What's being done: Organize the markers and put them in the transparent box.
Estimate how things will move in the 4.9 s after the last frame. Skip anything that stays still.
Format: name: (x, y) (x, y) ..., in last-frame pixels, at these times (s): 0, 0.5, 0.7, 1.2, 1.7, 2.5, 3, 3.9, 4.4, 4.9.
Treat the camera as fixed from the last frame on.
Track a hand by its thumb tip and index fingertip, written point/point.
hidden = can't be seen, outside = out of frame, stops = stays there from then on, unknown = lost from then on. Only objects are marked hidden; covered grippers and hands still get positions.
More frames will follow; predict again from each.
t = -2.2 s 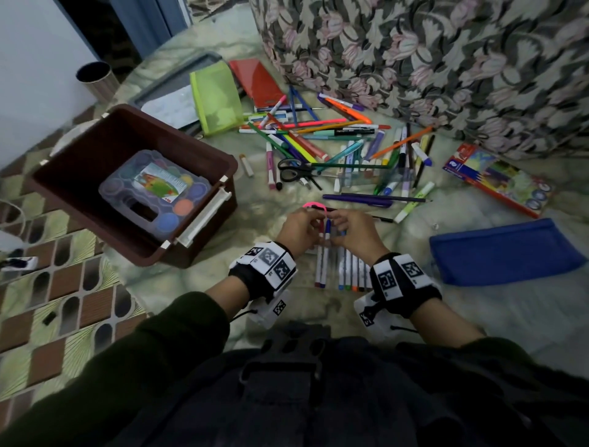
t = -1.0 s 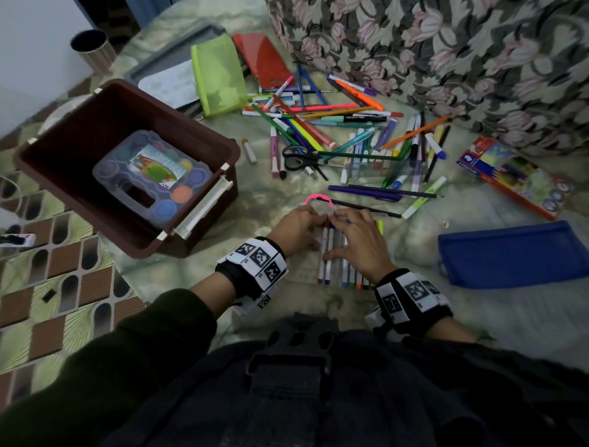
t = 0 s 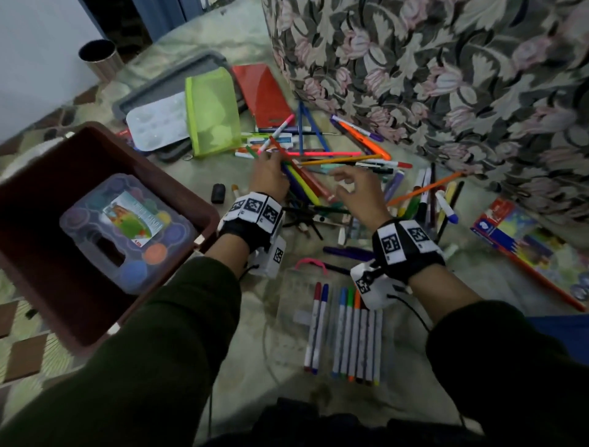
white marker with green cap: hidden (281, 163) (285, 166) (319, 158) (306, 290) (297, 322) stops
white marker with red cap: (388, 163) (381, 161) (386, 164) (381, 162) (324, 274) (305, 322) (304, 325) stops
white marker with pink cap: (277, 133) (277, 133) (277, 133) (277, 133) (277, 133) (277, 133) (277, 133) (277, 133) (277, 133) (290, 128)
left hand: (277, 172)/(282, 156) (267, 164)/(274, 155) (277, 167)/(282, 162) (316, 164)/(319, 141) (311, 268)/(322, 243) (291, 315)/(302, 280) (300, 322)/(301, 284) (302, 277)/(303, 275) (311, 165)/(314, 160) (283, 135)/(279, 128)
right hand: (336, 185)/(328, 174) (399, 162)/(392, 155) (399, 170)/(398, 164) (383, 158)/(382, 154) (324, 262)/(328, 233) (305, 320)/(315, 277) (308, 315)/(305, 287) (317, 288)/(311, 281) (370, 151)/(363, 143) (377, 141)/(370, 130)

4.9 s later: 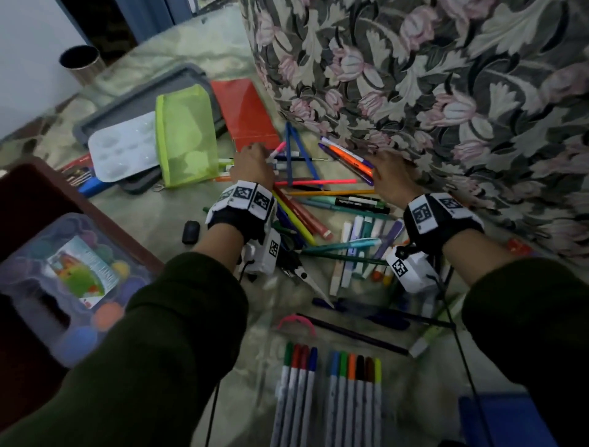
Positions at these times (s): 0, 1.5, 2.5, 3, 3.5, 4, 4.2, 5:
transparent marker case with pink handle: (321, 398) (321, 398) (321, 398) (321, 398) (317, 398) (309, 410) (299, 411) (288, 422)
white marker with pink cap: (274, 154) (253, 427) outside outside outside stops
white marker with purple cap: (348, 153) (280, 413) (257, 436) outside outside stops
left hand: (266, 162)/(262, 153) (271, 363)/(283, 328) (264, 383)/(269, 333) (264, 378)/(265, 331) (260, 419)/(264, 333) (274, 419)/(263, 340) (279, 430)/(269, 368) outside/(262, 387)
right hand: (373, 169)/(365, 155) (285, 348)/(298, 336) (267, 395)/(275, 336) (270, 395)/(276, 356) (348, 428)/(389, 383) (338, 438)/(383, 425) (328, 444)/(346, 416) outside

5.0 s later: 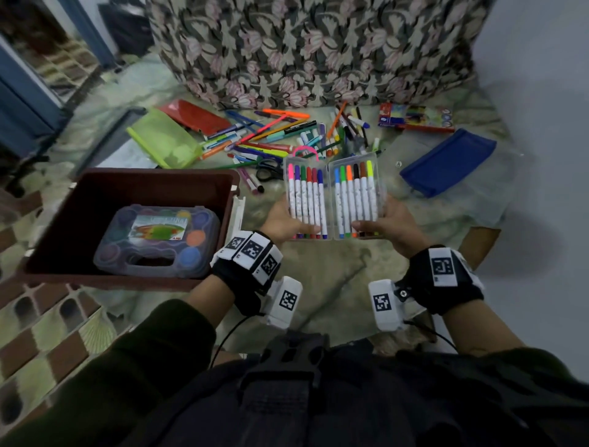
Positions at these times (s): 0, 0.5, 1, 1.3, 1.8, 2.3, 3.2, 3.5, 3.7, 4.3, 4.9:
transparent marker case with pink handle: (330, 198) (341, 193) (327, 188) (343, 189) (348, 194) (327, 206) (426, 187) (422, 190) (405, 213) (372, 227) (207, 235)
brown plastic bin: (136, 230) (136, 230) (136, 230) (136, 230) (136, 230) (136, 229) (311, 229) stops
left hand: (320, 230)/(309, 200) (323, 178)/(334, 189) (322, 187)/(329, 188) (316, 186)/(328, 185) (315, 190)/(323, 183) (241, 214)/(236, 217) (387, 161)/(397, 191) (383, 156)/(382, 146) (371, 183)/(373, 179) (359, 198)/(356, 202) (336, 190)/(341, 179)
right hand: (351, 227)/(359, 196) (346, 204)/(357, 169) (336, 211)/(337, 185) (349, 198)/(364, 167) (348, 201)/(369, 157) (332, 204)/(337, 179) (416, 182)/(419, 155) (411, 187)/(418, 156) (386, 195)/(393, 161) (362, 219)/(369, 192) (382, 200)/(383, 179)

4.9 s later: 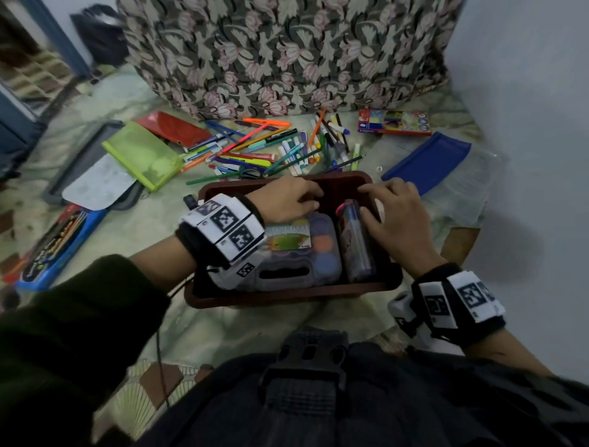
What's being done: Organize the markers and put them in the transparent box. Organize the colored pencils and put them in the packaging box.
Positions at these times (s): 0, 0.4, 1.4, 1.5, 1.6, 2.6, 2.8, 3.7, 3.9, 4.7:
brown plastic bin: (294, 240) (292, 240) (193, 247) (177, 249) (165, 250) (153, 251) (128, 255) stops
colorful pencil packaging box: (394, 122) (394, 122) (394, 122) (394, 122) (394, 122) (394, 122) (394, 122) (391, 124) (390, 128) (333, 176)
left hand: (317, 200)/(322, 189) (225, 234)/(216, 191) (109, 242)/(93, 208) (91, 243)/(78, 210) (79, 243)/(67, 213) (71, 245)/(51, 217) (109, 224)/(104, 200) (372, 135)/(365, 122) (376, 123)/(363, 116) (305, 166)/(296, 171)
right hand: (363, 208)/(362, 187) (360, 221)/(372, 186) (266, 217)/(268, 175) (250, 221)/(253, 178) (238, 223)/(246, 179) (213, 221)/(228, 183) (230, 201)/(229, 183) (411, 134)/(411, 116) (408, 132)/(414, 116) (369, 154)/(364, 148)

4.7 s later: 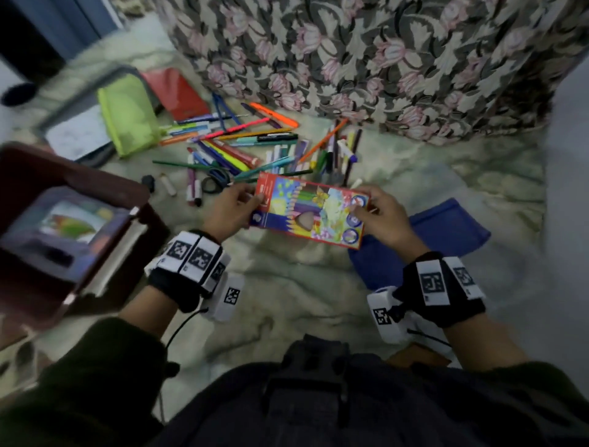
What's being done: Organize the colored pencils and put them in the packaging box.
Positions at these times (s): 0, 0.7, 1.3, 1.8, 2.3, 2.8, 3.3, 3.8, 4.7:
colorful pencil packaging box: (309, 210) (257, 262) (250, 273) stops
red cardboard pencil tray: (175, 93) (175, 93) (175, 93) (173, 85) (207, 63) (261, 128) (276, 251) (260, 261) (243, 264)
left hand: (262, 193)/(257, 194) (210, 240)/(203, 224) (183, 114)/(170, 116) (182, 103)/(170, 106) (199, 46)/(195, 61) (231, 90)/(231, 84) (247, 240)/(226, 203) (230, 245)/(218, 225) (217, 261)/(230, 237)
right hand: (351, 205)/(351, 193) (286, 226)/(290, 211) (221, 105)/(220, 91) (199, 120)/(199, 102) (217, 52)/(210, 46) (277, 133)/(295, 102) (300, 234)/(292, 225) (281, 236)/(277, 231) (296, 243)/(298, 226)

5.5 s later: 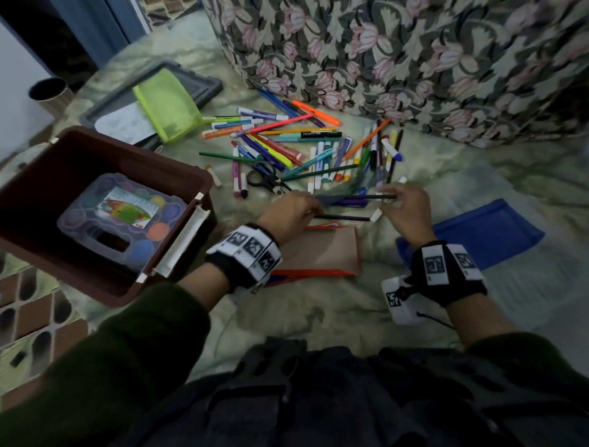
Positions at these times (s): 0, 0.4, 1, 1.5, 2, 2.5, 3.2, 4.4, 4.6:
black colored pencil: (339, 218) (353, 219) (326, 176) (245, 194) (287, 234) (311, 242) (312, 230) stops
dark purple colored pencil: (359, 196) (374, 196) (389, 166) (311, 219) (300, 237) (318, 246) (317, 234) stops
dark green colored pencil: (320, 172) (320, 172) (320, 172) (320, 172) (320, 172) (320, 172) (320, 172) (332, 157) (379, 132)
left hand: (312, 208)/(321, 207) (358, 218)/(362, 210) (332, 146)/(337, 117) (232, 155)/(231, 130) (276, 203)/(289, 193) (343, 249)/(353, 244) (332, 234)/(338, 221) (315, 159)/(315, 149) (339, 134)/(330, 115)
right hand: (382, 202)/(376, 188) (397, 200)/(393, 191) (384, 141)/(388, 132) (283, 207)/(276, 196) (321, 236)/(313, 218) (364, 233)/(360, 226) (353, 237)/(356, 228) (341, 163)/(336, 156) (387, 154)/(388, 148)

